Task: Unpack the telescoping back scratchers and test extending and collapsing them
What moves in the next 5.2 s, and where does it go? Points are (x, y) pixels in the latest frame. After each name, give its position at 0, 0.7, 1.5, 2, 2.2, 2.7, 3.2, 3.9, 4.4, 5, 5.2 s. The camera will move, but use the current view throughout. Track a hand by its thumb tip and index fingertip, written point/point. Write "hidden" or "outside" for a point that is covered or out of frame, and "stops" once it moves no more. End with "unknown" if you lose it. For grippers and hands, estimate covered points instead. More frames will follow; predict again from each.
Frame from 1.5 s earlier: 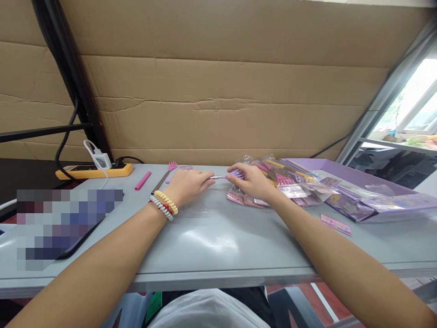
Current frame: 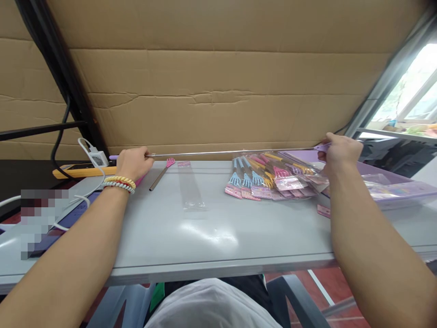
purple telescoping back scratcher: (222, 152) (200, 171) (233, 153) (246, 153) (242, 155) (237, 162) (228, 177) (221, 186) (220, 185) (235, 159) (237, 163)
clear plastic sleeve with purple header: (190, 185) (190, 185) (190, 185) (190, 185) (190, 185) (190, 184) (198, 183) (202, 185) (202, 186) (213, 155) (213, 154)
left hand: (151, 157)/(149, 158) (198, 174)/(195, 174) (213, 172)/(202, 181) (205, 178)/(196, 181) (201, 189)/(195, 183) (195, 202)/(192, 182) (212, 193)/(198, 187) (211, 196)/(201, 186) (208, 189)/(204, 186) (202, 163)/(195, 168) (208, 162)/(205, 176)
right hand: (325, 139)/(327, 141) (217, 175)/(218, 175) (232, 162)/(228, 157) (240, 147)/(238, 163) (235, 150)/(236, 166) (230, 158)/(238, 173) (220, 184)/(233, 188) (220, 208)/(230, 198) (221, 203)/(230, 197) (228, 173)/(237, 175) (224, 174)/(239, 175)

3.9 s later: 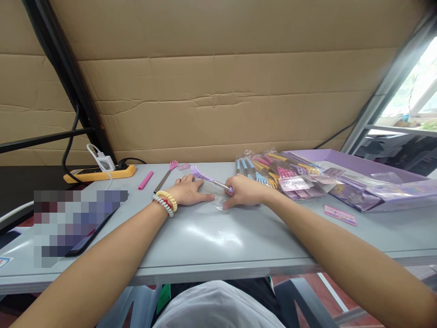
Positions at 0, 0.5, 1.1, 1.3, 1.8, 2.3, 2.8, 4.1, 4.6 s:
purple telescoping back scratcher: (224, 187) (223, 186) (237, 159) (239, 164) (231, 172) (230, 170) stops
clear plastic sleeve with purple header: (205, 186) (205, 187) (216, 157) (215, 155) (173, 126) (184, 177) (179, 161) (184, 167) (196, 171)
left hand: (215, 197)/(204, 188) (212, 190)/(208, 187) (205, 164)/(198, 170) (210, 164)/(207, 177) (208, 160)/(205, 160) (216, 170)/(215, 175) (191, 148)/(188, 155) (199, 161)/(198, 155) (213, 160)/(209, 165)
right hand: (224, 209)/(233, 199) (225, 204)/(234, 198) (230, 173)/(240, 176) (227, 175)/(242, 176) (224, 182)/(235, 184) (222, 177)/(240, 177) (223, 172)/(241, 177) (227, 171)/(233, 174) (223, 169)/(223, 157)

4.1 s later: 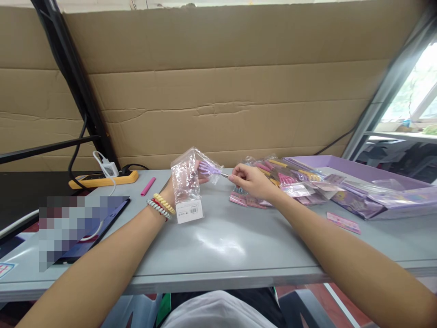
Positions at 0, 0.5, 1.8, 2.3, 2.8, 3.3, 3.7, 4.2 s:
purple telescoping back scratcher: (228, 176) (231, 174) (225, 178) (210, 171) (206, 171) (205, 169) (200, 169) (192, 166)
clear plastic sleeve with purple header: (188, 175) (199, 179) (181, 158) (164, 152) (170, 154) (179, 158) stops
left hand: (202, 167)/(201, 162) (215, 167)/(211, 171) (205, 167)/(201, 165) (187, 157)/(181, 155) (192, 157)/(188, 159) (195, 160)/(193, 163) (201, 159)/(200, 162) (190, 155)/(190, 159)
right hand: (229, 177)/(234, 180) (225, 175)/(224, 163) (228, 185)/(224, 170) (230, 182)/(233, 179) (224, 183)/(229, 183) (225, 181)/(228, 166) (222, 182)/(226, 164) (229, 193)/(223, 168)

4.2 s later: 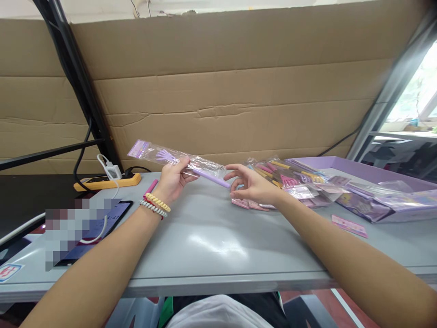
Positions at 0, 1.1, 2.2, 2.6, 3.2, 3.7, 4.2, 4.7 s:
purple telescoping back scratcher: (193, 169) (199, 174) (192, 166) (188, 166) (201, 176) (208, 174) (241, 179) (244, 184)
clear plastic sleeve with purple header: (179, 160) (192, 164) (188, 162) (186, 162) (195, 165) (205, 163) (246, 165) (250, 167)
left hand: (191, 157)/(192, 162) (212, 171)/(213, 173) (208, 166)/(202, 169) (206, 169)/(200, 170) (218, 180)/(212, 181) (222, 189)/(217, 183) (244, 205)/(244, 203) (249, 208)/(246, 210)
right hand: (230, 195)/(224, 170) (224, 200)/(219, 177) (227, 191)/(233, 193) (229, 196)/(227, 191) (220, 206)/(220, 202) (219, 207)/(230, 206) (255, 145)/(244, 158) (259, 137)/(251, 156)

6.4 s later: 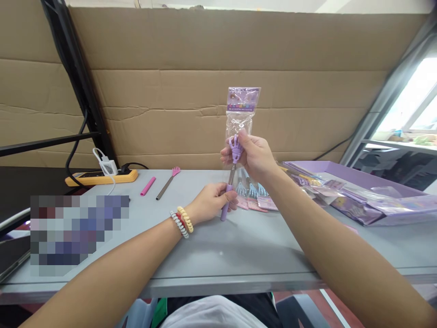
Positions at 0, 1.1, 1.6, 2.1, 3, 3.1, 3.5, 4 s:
purple telescoping back scratcher: (231, 178) (232, 181) (232, 183) (229, 181) (196, 165) (197, 164) (202, 159) (194, 150)
clear plastic sleeve with purple header: (236, 146) (238, 149) (238, 153) (232, 154) (192, 154) (192, 153) (200, 153) (191, 142)
left hand: (242, 191)/(234, 199) (244, 195)/(235, 201) (244, 195)/(235, 202) (241, 194)/(234, 201) (203, 162)/(204, 168) (205, 162)/(206, 169) (217, 169)/(215, 174) (212, 164)/(210, 170)
right hand: (239, 128)/(230, 145) (240, 130)/(233, 151) (243, 132)/(232, 155) (234, 132)/(229, 152) (214, 197)/(216, 165) (214, 196)/(217, 167) (216, 188)/(220, 169) (215, 209)/(211, 182)

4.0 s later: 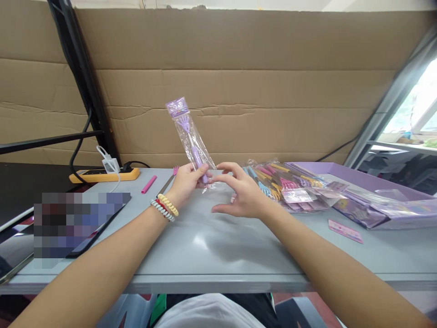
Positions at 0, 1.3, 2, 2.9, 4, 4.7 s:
purple telescoping back scratcher: (194, 149) (215, 183) (217, 188) (212, 179) (212, 175) (217, 190)
clear plastic sleeve with purple header: (191, 141) (216, 182) (219, 185) (215, 177) (214, 170) (210, 180)
left hand: (211, 163)/(209, 169) (223, 204)/(219, 202) (218, 194)/(216, 199) (194, 184)/(196, 187) (199, 171)/(201, 174) (213, 166)/(208, 170)
right hand: (213, 208)/(210, 181) (217, 199)/(226, 200) (217, 191)/(232, 199) (219, 196)/(217, 177) (224, 172)/(228, 182) (210, 193)/(207, 185)

